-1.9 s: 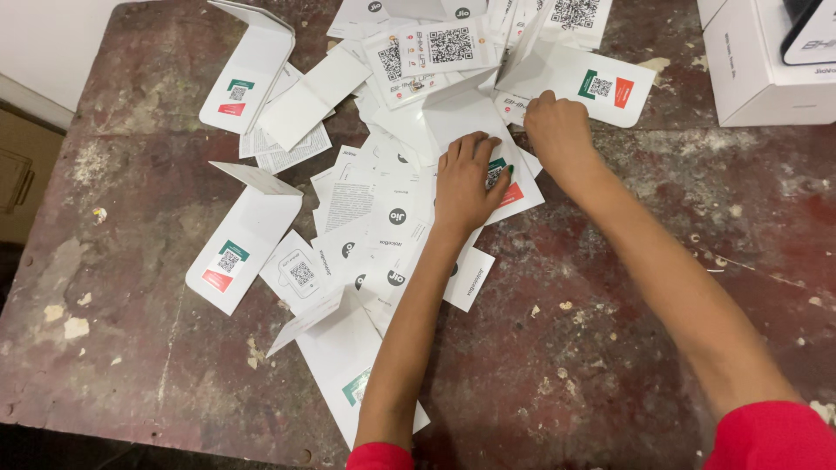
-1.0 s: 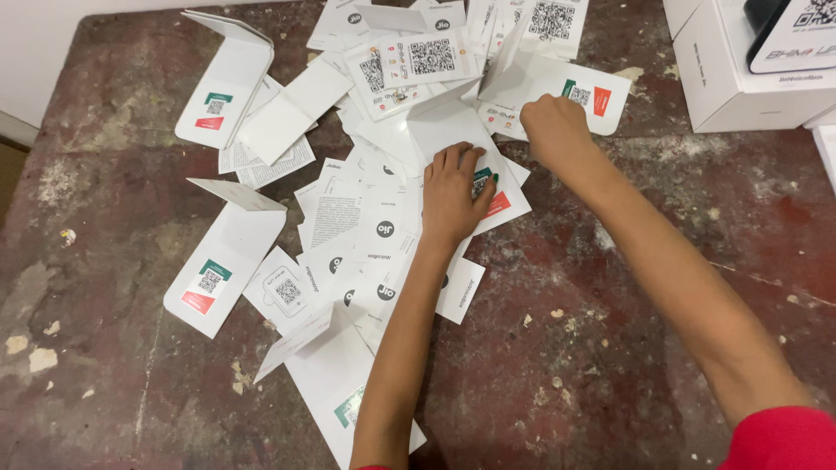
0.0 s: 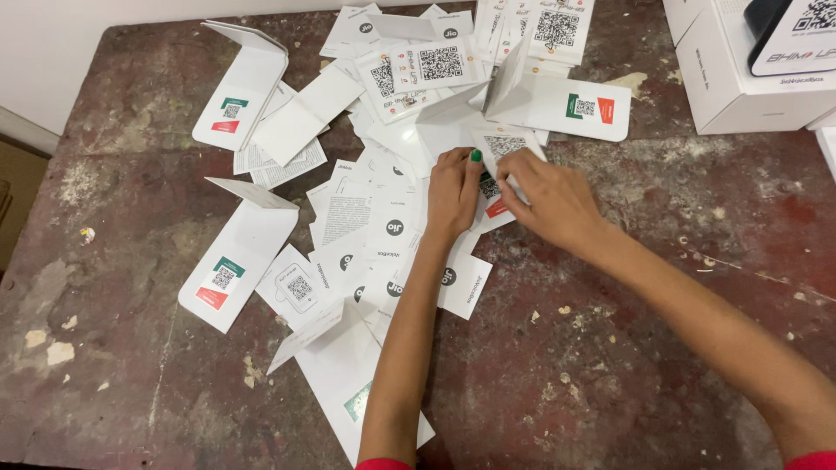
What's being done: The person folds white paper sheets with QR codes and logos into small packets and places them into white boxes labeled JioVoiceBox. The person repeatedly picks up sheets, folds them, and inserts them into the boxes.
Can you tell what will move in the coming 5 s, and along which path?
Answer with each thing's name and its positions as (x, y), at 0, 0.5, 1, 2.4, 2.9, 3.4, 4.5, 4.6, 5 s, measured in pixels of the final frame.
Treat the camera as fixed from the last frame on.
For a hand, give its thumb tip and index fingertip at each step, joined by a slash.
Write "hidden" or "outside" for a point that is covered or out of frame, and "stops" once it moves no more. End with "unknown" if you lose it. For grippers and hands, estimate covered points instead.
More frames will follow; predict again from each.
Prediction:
white QR code card: (511, 154) (501, 158) (671, 150) outside outside outside stops
left hand: (476, 155)/(481, 169) (467, 156)/(468, 167) (627, 179)/(643, 158) (812, 222)/(798, 166) (808, 221)/(795, 165) (704, 200)/(703, 142) (400, 94)/(403, 83) (401, 98)/(407, 98) (406, 98)/(409, 103)
right hand: (501, 185)/(508, 176) (513, 200)/(520, 162) (627, 205)/(675, 121) outside outside (740, 208)/(760, 186) (410, 192)/(412, 152) stops

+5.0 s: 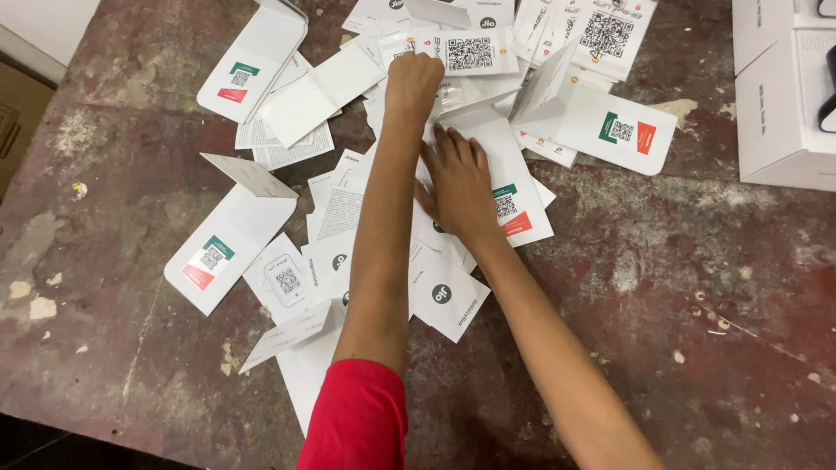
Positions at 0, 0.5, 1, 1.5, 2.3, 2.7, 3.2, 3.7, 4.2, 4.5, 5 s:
white QR code card: (466, 54) (405, 64) (448, 44) (777, 141) outside outside outside outside hidden hidden hidden
left hand: (428, 75)/(431, 82) (368, 121)/(373, 119) (452, 146)/(466, 130) (699, 228)/(735, 194) (830, 294)/outside (822, 285)/outside (821, 288)/outside (817, 276)/(822, 210) (441, 165)/(438, 154) (384, 157)/(363, 136) (391, 160)/(371, 142)
right hand: (417, 185)/(424, 143) (411, 182)/(427, 157) (524, 154)/(584, 82) (792, 175)/outside outside outside outside outside (473, 208)/(472, 172) (394, 183)/(406, 137) (395, 188)/(409, 144)

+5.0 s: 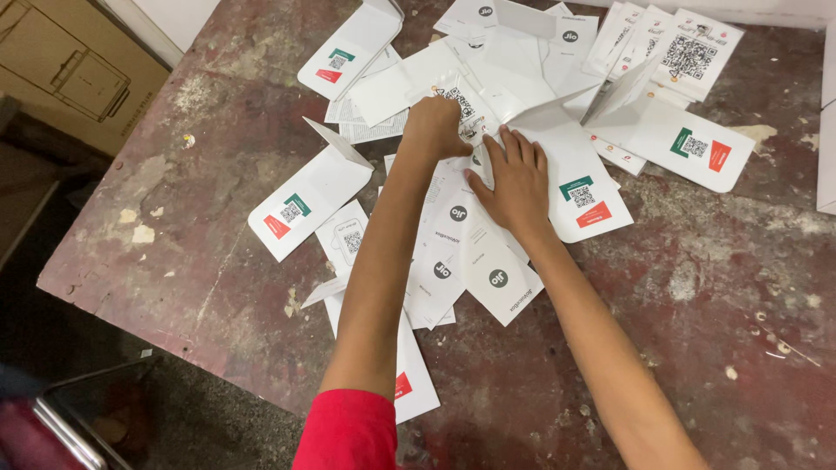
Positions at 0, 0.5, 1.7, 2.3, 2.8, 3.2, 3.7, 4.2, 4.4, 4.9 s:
white QR code card: (452, 107) (447, 104) outside outside outside outside outside stops
left hand: (465, 150)/(449, 131) (448, 137)/(454, 135) outside outside outside outside outside (648, 164)/(659, 147) (629, 161)/(630, 114) (629, 160)/(623, 112)
right hand: (469, 172)/(489, 134) (486, 186)/(495, 164) outside outside outside outside (800, 291)/outside (660, 159)/(677, 125) (644, 129)/(659, 103) (638, 72)/(663, 68)

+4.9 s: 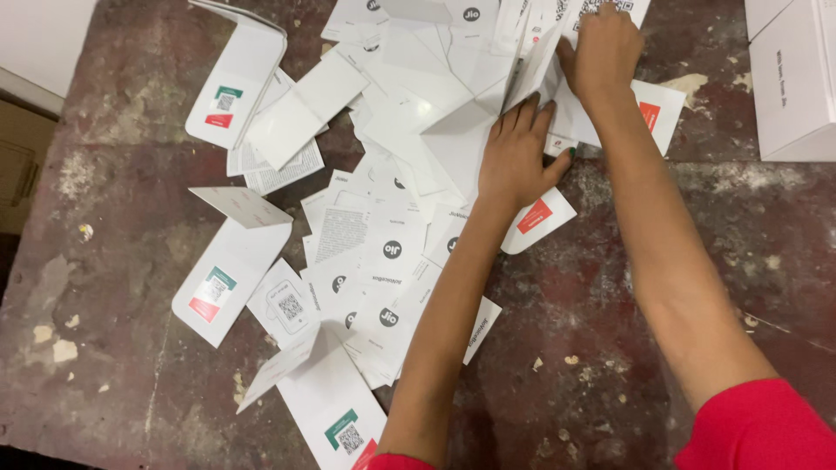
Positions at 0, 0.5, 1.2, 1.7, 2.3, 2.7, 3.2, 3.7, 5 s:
white QR code card: (604, 10) (596, 20) (576, 28) (582, 22) (723, 166) (831, 207) outside outside outside
left hand: (566, 156)/(549, 104) (565, 156)/(551, 105) (566, 155)/(553, 103) (575, 151)/(560, 102) (620, 151)/(629, 130) (761, 206)/(776, 157) outside outside outside
right hand: (561, 48)/(586, 39) (554, 44)/(592, 15) (580, 42)/(579, 22) (610, 40)/(598, 3) (795, 198)/(809, 149) outside outside outside outside

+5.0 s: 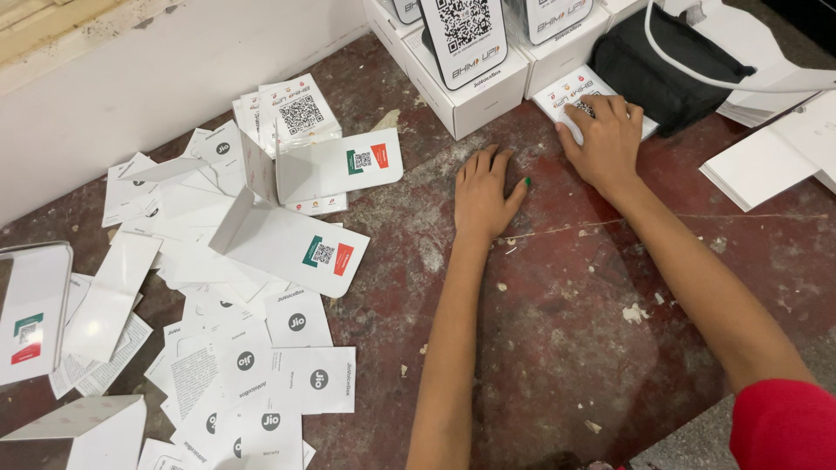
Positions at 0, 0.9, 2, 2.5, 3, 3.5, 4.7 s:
white QR code card: (589, 114) (588, 112) (588, 116) (577, 134) stops
white QR code card: (299, 112) (299, 112) (299, 112) (299, 112) (299, 112) (296, 123) (286, 125)
left hand: (525, 182)/(506, 150) (520, 188)/(503, 157) (512, 190)/(497, 160) (335, 209)/(327, 190) (329, 166)/(315, 156) (318, 140)/(317, 134) (246, 105)/(251, 94)
right hand: (560, 126)/(568, 113) (562, 133)/(581, 113) (524, 154)/(534, 127) (336, 188)/(318, 153) (315, 213)/(307, 176) (318, 210)/(312, 180) (303, 219)/(302, 182)

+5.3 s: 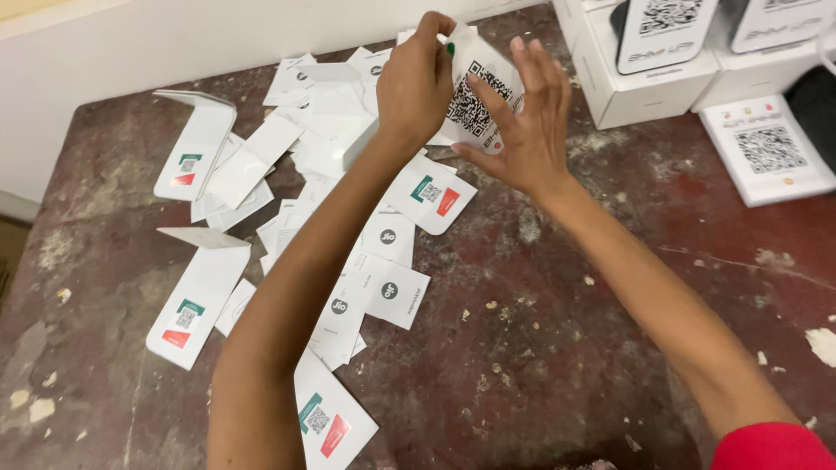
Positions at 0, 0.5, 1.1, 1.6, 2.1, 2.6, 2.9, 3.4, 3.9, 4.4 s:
white QR code card: (475, 98) (702, 159) (776, 131) (779, 122) (763, 148) stops
white QR code card: hidden (457, 59) (457, 59) (457, 59) (457, 59) (457, 59) (454, 66) (453, 70) (454, 90) (554, 134)
left hand: (444, 49)/(448, 31) (626, 159)/(628, 129) (686, 195)/(676, 146) (692, 193)/(680, 144) (513, 134)/(501, 108) (457, 116)/(456, 106) (459, 90)/(453, 85) (458, 99)/(458, 98) (413, 83)/(417, 69) (510, 118)/(522, 102)
right hand: (464, 145)/(480, 85) (671, 200)/(711, 146) (733, 160)/(774, 127) (734, 145)/(773, 116) (520, 144)/(526, 111) (455, 147)/(465, 115) (458, 148)/(467, 114) (458, 146)/(469, 112) (468, 123)/(494, 100) (535, 188)/(574, 104)

